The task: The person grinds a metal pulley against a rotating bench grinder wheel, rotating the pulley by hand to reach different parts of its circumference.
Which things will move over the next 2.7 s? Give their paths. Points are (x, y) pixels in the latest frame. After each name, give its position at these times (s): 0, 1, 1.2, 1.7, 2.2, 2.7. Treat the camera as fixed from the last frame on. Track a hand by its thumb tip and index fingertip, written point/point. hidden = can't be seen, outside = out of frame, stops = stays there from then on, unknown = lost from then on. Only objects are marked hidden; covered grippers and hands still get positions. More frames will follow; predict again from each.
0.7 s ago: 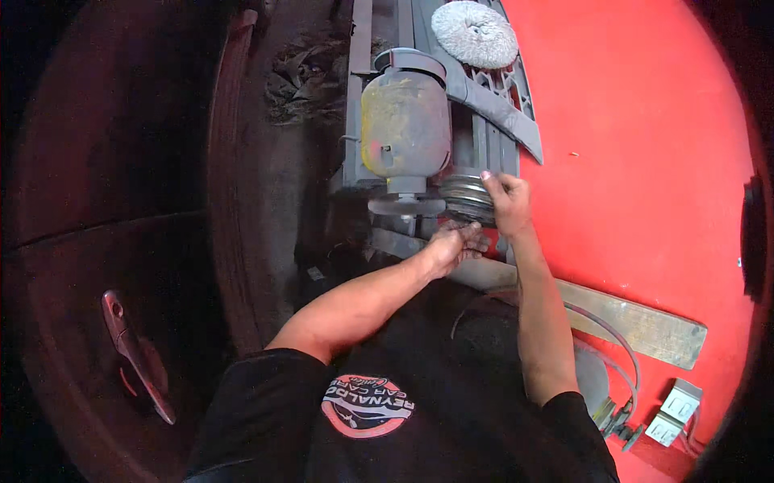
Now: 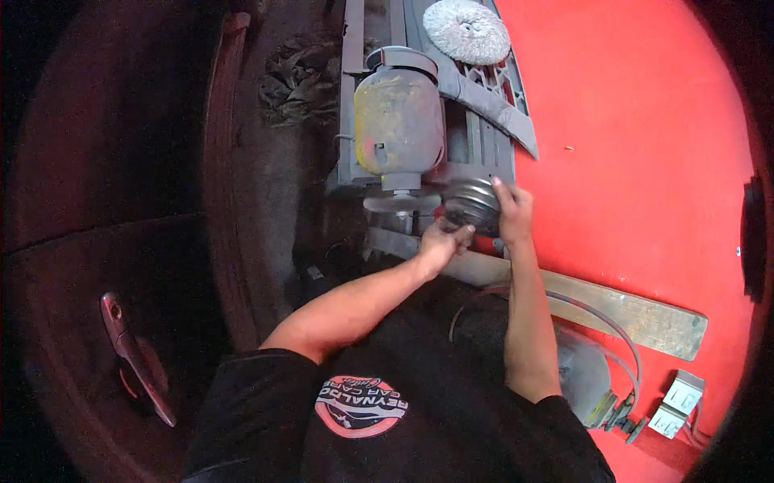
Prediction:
left hand: (474, 228)/(469, 228) (470, 214)/(470, 216) (467, 216)/(471, 218) (465, 214)/(474, 215) (465, 221)/(471, 225) (474, 225)/(473, 230)
right hand: (492, 179)/(493, 198) (512, 182)/(499, 186) (507, 182)/(494, 192) (502, 180)/(491, 195) (494, 183)/(486, 196) (524, 204)/(503, 199)

